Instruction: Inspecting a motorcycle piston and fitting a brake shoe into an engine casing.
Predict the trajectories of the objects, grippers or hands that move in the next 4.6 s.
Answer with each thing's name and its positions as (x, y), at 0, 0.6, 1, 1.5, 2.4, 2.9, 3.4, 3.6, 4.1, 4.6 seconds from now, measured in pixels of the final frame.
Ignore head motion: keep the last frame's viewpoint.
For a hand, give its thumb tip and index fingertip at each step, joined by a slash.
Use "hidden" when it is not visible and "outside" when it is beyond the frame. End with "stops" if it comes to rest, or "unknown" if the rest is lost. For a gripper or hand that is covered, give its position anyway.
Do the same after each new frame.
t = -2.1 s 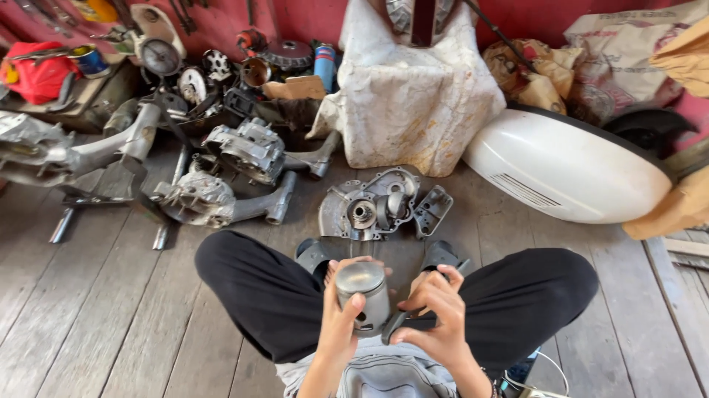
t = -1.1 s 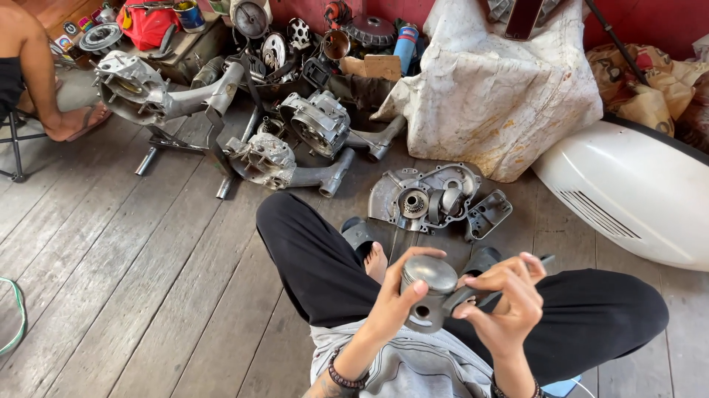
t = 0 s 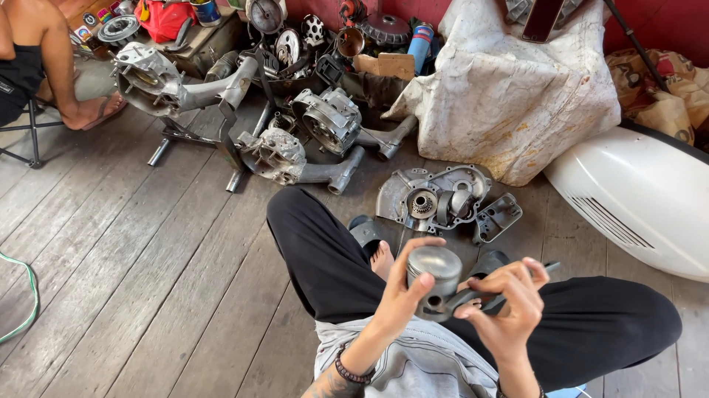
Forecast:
dark long-handled brush: (490, 292) (480, 297) (493, 299) (497, 300) (493, 293) (503, 287) (492, 298) (500, 281) (500, 284) (505, 292)
left hand: (432, 275)/(442, 246) (417, 262)/(428, 232) (416, 263)/(446, 242) (435, 298)/(453, 254) (436, 294)/(438, 241) (434, 297)/(434, 243) (431, 287)/(429, 237) (428, 288)/(431, 236) (430, 292)/(432, 237) (425, 290)/(442, 243)
right hand: (452, 315)/(473, 288) (441, 308)/(464, 302) (461, 325)/(478, 300) (466, 332)/(482, 305) (452, 315)/(477, 297) (467, 307)/(484, 286) (449, 322)/(469, 297) (461, 304)/(480, 280) (456, 321)/(475, 293) (462, 335)/(476, 299)

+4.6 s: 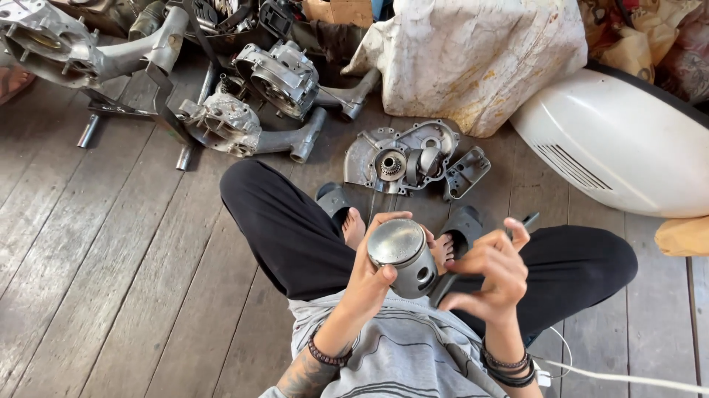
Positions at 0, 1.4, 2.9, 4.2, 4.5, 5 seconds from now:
silver piston: (401, 255) (399, 245) (400, 235) (398, 248) (405, 248) (397, 249)
dark long-handled brush: (476, 262) (470, 258) (485, 241) (443, 289) stops
left hand: (392, 273)/(410, 216) (401, 260)/(397, 209) (404, 248)/(386, 204) (425, 287)/(379, 225) (432, 288)/(385, 226) (422, 289)/(377, 224)
right hand: (434, 312)/(447, 271) (424, 297)/(450, 266) (439, 261)/(458, 231) (439, 267)/(459, 245) (445, 259)/(468, 240) (437, 260)/(462, 238)

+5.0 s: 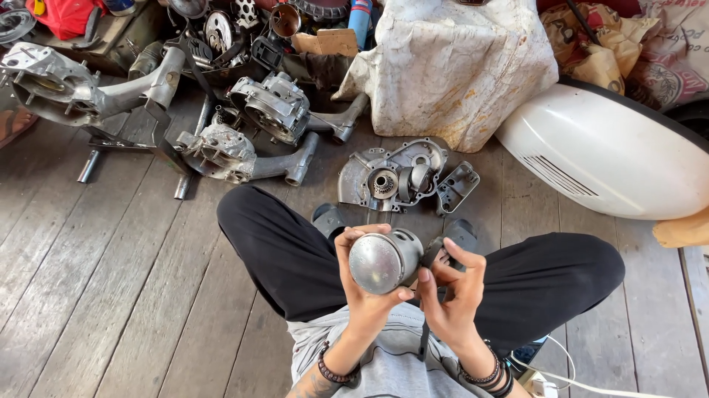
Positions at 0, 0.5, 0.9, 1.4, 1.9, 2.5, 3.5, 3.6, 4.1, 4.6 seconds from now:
silver piston: (383, 260) (374, 252) (377, 249) (405, 236) (417, 220) (411, 117) (416, 104) (412, 104) (414, 111) (416, 111)
dark long-handled brush: (432, 293) (420, 301) (422, 299) (440, 274) (480, 214) (458, 88) (457, 99) (463, 98) (470, 101) (477, 95)
left hand: (407, 297)/(364, 238) (393, 285)/(354, 230) (395, 279)/(357, 227) (389, 243)/(400, 208) (423, 213)/(410, 199) (413, 88)/(412, 109) (413, 72)/(402, 91) (412, 72)/(400, 90) (434, 84)/(415, 82) (421, 95)/(412, 88)
right hand: (425, 270)/(447, 247) (411, 282)/(429, 257) (412, 280)/(431, 255) (445, 280)/(458, 256) (468, 211)/(465, 195) (434, 92)/(442, 64) (422, 123)/(448, 94) (428, 113)/(459, 76) (407, 140)/(445, 90) (428, 118)/(467, 85)

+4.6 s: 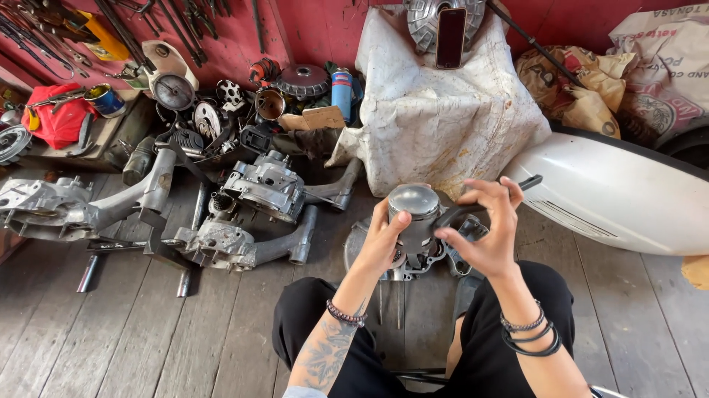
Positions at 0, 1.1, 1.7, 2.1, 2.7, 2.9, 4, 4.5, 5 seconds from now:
silver piston: (414, 213) (418, 206) (380, 290) outside outside outside outside (372, 323) (418, 208)
dark long-handled brush: (479, 205) (472, 211) (432, 254) (361, 344) (367, 366) (371, 370) (384, 343) (451, 280) (508, 191)
left hand: (418, 203)/(406, 185) (425, 196)/(411, 173) (358, 292)/(381, 268) outside/(300, 358) outside/(300, 377) outside/(293, 385) outside/(320, 358) (351, 342)/(360, 281) (442, 224)/(410, 183)
right hand: (431, 234)/(465, 193) (425, 247)/(455, 198) (416, 288)/(417, 247) outside/(346, 346) outside/(344, 379) outside/(342, 385) outside/(362, 333) (407, 361)/(413, 285) (515, 191)/(506, 174)

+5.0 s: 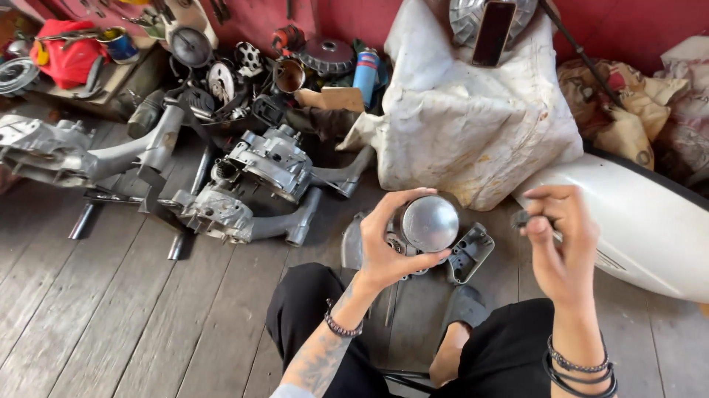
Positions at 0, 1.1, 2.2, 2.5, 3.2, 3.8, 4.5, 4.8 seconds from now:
silver piston: (428, 223) (398, 228) (385, 248) (391, 251) (387, 257) stops
dark long-handled brush: (530, 221) (464, 205) (485, 233) (502, 241) (499, 247) hidden hidden hidden
small steel gear: hidden (395, 250) (432, 219) (452, 223) (458, 221) (469, 257) stops
left hand: (450, 245)/(424, 195) (407, 240)/(401, 210) (395, 252)/(388, 234) (397, 261)/(399, 239) (389, 268)/(394, 248) (393, 271)/(395, 249) (396, 270)/(397, 244) (398, 268)/(394, 244)
right hand: (540, 225)/(529, 200) (446, 211)/(459, 217) (430, 230)/(436, 217) (452, 230)/(461, 218) (454, 226)/(466, 221) (468, 258)/(478, 264) (417, 255)/(428, 258) (403, 264)/(415, 262)

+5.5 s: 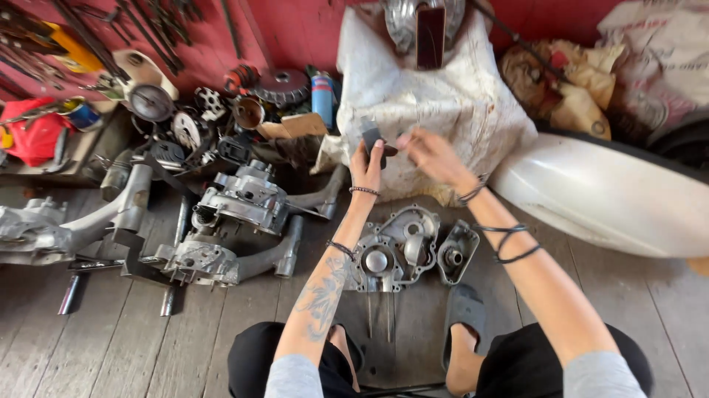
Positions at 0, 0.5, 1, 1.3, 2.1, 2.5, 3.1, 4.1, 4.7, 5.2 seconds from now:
dark long-handled brush: hidden (481, 183) (466, 193) (470, 181) (474, 181) (449, 175) (407, 207) (399, 219) (415, 235) (414, 236)
curved metal brake shoe set: (369, 142) (409, 210) (412, 225) (409, 223) (419, 227) (394, 219) (390, 212) (395, 214) (369, 210) (378, 216)
left hand: (380, 142)/(383, 143) (429, 216)/(400, 219) (434, 236)/(406, 235) (433, 231)/(404, 236) (448, 249)/(417, 228) (388, 224)/(386, 202) (382, 192)/(387, 200) (348, 184)/(370, 204) (324, 189)/(338, 214) (353, 198)/(352, 219)
right hand: (401, 146)/(402, 150) (433, 190)/(444, 176) (420, 225)/(443, 199) (425, 225)/(448, 193) (461, 177)/(475, 154) (459, 177)/(448, 164) (417, 212)/(411, 198) (385, 232)/(388, 228) (390, 239)/(394, 234) (392, 242)/(396, 240)

